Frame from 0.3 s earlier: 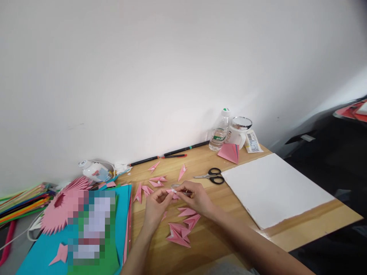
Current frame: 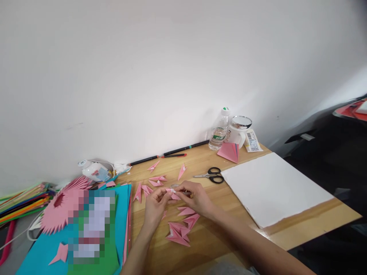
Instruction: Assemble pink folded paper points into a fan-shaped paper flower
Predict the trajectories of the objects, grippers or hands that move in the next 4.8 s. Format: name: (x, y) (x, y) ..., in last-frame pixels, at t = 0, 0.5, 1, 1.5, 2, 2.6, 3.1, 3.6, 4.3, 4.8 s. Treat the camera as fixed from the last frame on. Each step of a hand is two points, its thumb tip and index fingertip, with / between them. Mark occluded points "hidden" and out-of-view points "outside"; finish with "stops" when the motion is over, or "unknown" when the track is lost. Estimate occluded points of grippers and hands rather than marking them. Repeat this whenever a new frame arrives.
thin white tape roll: (179, 189) (180, 189) (178, 189) (180, 189) (186, 189) (186, 187) (187, 188) (187, 186) stops
left hand: (175, 192)/(174, 193) (176, 193)/(174, 195) (174, 194)/(171, 193) (174, 194)/(169, 190) (179, 197)/(182, 195) (175, 194)/(178, 196) (174, 192)/(176, 201) (175, 194)/(179, 194) (173, 199)/(178, 202) (174, 195)/(178, 199)
right hand: (177, 193)/(174, 195) (176, 194)/(174, 197) (176, 193)/(174, 194) (176, 194)/(175, 196) (177, 196)/(175, 195) (179, 192)/(178, 193) (177, 192)/(177, 192) (177, 193)/(177, 193) (180, 195)/(178, 195) (182, 186)/(182, 188)

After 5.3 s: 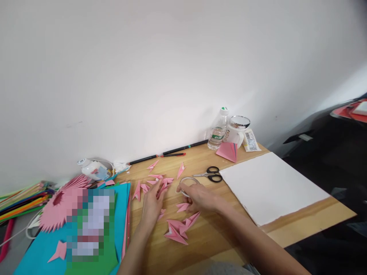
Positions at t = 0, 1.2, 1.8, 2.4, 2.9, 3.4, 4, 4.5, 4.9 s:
thin white tape roll: (189, 187) (182, 184) (182, 185) (182, 188) (185, 189) (186, 190) (193, 181) (189, 181) (192, 181)
pink folded paper point: (184, 207) (172, 194) (172, 194) (171, 195) hidden hidden (173, 192) (170, 191) (178, 196)
left hand: (165, 189)/(165, 179) (176, 193)/(173, 191) (177, 194)/(177, 190) (172, 196)/(175, 189) (172, 196)/(175, 194) (173, 196)/(177, 194) (172, 192)/(174, 190) (169, 189)/(168, 186) (177, 193)/(176, 189)
right hand: (188, 212)/(178, 193) (176, 191)/(177, 196) (177, 192)/(176, 196) (175, 195)/(170, 196) (176, 195)/(168, 193) (176, 196)/(169, 189) (179, 189)/(178, 192) (179, 186)/(184, 193) (180, 189)/(186, 194)

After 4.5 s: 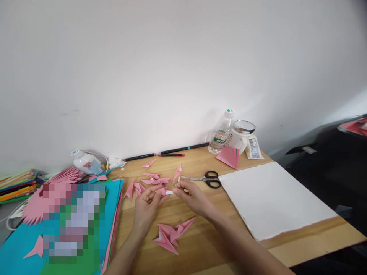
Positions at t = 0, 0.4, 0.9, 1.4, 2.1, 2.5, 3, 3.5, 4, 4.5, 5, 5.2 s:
pink folded paper point: (165, 193) (172, 197) (171, 198) (172, 199) (172, 201) (172, 200) (172, 199) (173, 201) (175, 207) (171, 208) (171, 201) (169, 201)
left hand: (163, 191)/(163, 187) (172, 195)/(171, 191) (173, 198)/(172, 191) (173, 199)/(174, 193) (177, 201)/(174, 194) (178, 201)/(175, 194) (177, 201)/(174, 194) (175, 199)/(171, 197) (174, 200)/(171, 196) (175, 198)/(175, 198) stops
right hand: (175, 188)/(180, 197) (175, 192)/(181, 198) (173, 196)/(178, 201) (175, 197)/(180, 201) (175, 198)/(179, 203) (175, 198)/(179, 202) (175, 198)/(179, 203) (173, 198)/(179, 202) (173, 198)/(178, 201) (173, 198)/(176, 200) (175, 196)/(173, 198) (175, 196)/(171, 197)

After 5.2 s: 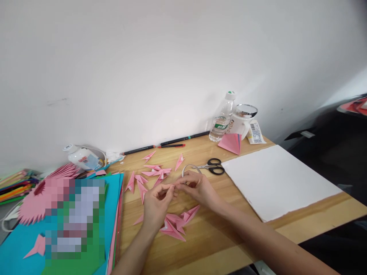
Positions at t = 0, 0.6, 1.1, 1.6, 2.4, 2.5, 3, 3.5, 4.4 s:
thin white tape roll: (192, 175) (184, 179) (183, 183) (183, 188) (186, 184) (189, 174) (190, 172) (195, 170) (181, 174)
pink folded paper point: (171, 190) (166, 188) (170, 189) (166, 186) (159, 182) (160, 180) (160, 181) (167, 181) (167, 181)
pink folded paper point: (190, 214) (190, 214) (190, 214) (190, 214) (190, 214) (190, 214) (190, 214) (182, 187) (166, 195)
left hand: (176, 187)/(177, 188) (172, 186)/(174, 186) (170, 191)/(175, 187) (173, 193)/(179, 191) (162, 180)/(163, 181) (162, 179)/(162, 179) (160, 180)/(160, 172) (157, 179)/(161, 171) (169, 181)/(168, 173)
right hand: (177, 185)/(173, 187) (180, 185)/(172, 173) (179, 188)/(174, 180) (176, 190)/(175, 186) (180, 181)/(179, 171) (185, 173)/(185, 164) (186, 192)/(180, 188) (187, 190)/(189, 192) (182, 187)/(179, 163)

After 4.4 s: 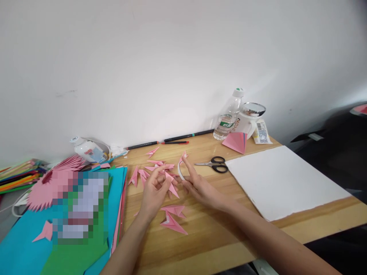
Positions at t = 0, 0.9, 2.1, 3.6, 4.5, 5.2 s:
pink folded paper point: (171, 188) (174, 182) (181, 182) (183, 182) stops
left hand: (173, 176)/(172, 168) (178, 179)/(175, 170) (182, 183)/(176, 189) (185, 184)/(181, 186) (185, 184)/(180, 187) (180, 181)/(179, 185)
right hand: (184, 182)/(182, 159) (185, 175)/(183, 179) (183, 180)/(183, 187) (183, 181)/(184, 189) stops

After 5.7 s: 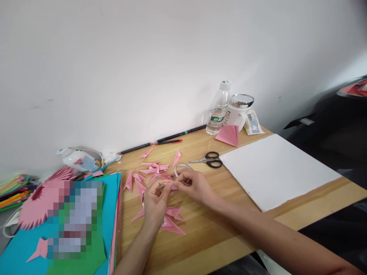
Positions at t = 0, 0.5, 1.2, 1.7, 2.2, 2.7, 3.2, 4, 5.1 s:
thin white tape roll: (183, 172) (181, 173) (182, 174) (182, 171) (185, 169) (185, 168) (186, 170) (192, 164) (183, 187)
pink folded paper point: (172, 186) (175, 190) (171, 186) (171, 193) (171, 198) (169, 193) (168, 188) (170, 190) (156, 180)
left hand: (173, 183)/(172, 184) (171, 182)/(170, 183) (166, 180)/(166, 180) (170, 184)/(165, 179) (172, 187)/(172, 177) (173, 182)/(178, 193) (177, 184)/(179, 190) (172, 189)/(174, 195) (152, 175)/(153, 169)
right hand: (176, 183)/(176, 190) (172, 184)/(169, 185) (176, 184)/(163, 175) (172, 183)/(176, 187) (170, 184)/(176, 187) (174, 182)/(177, 184) (176, 181)/(176, 185) (181, 176)/(178, 176) (176, 211)/(160, 181)

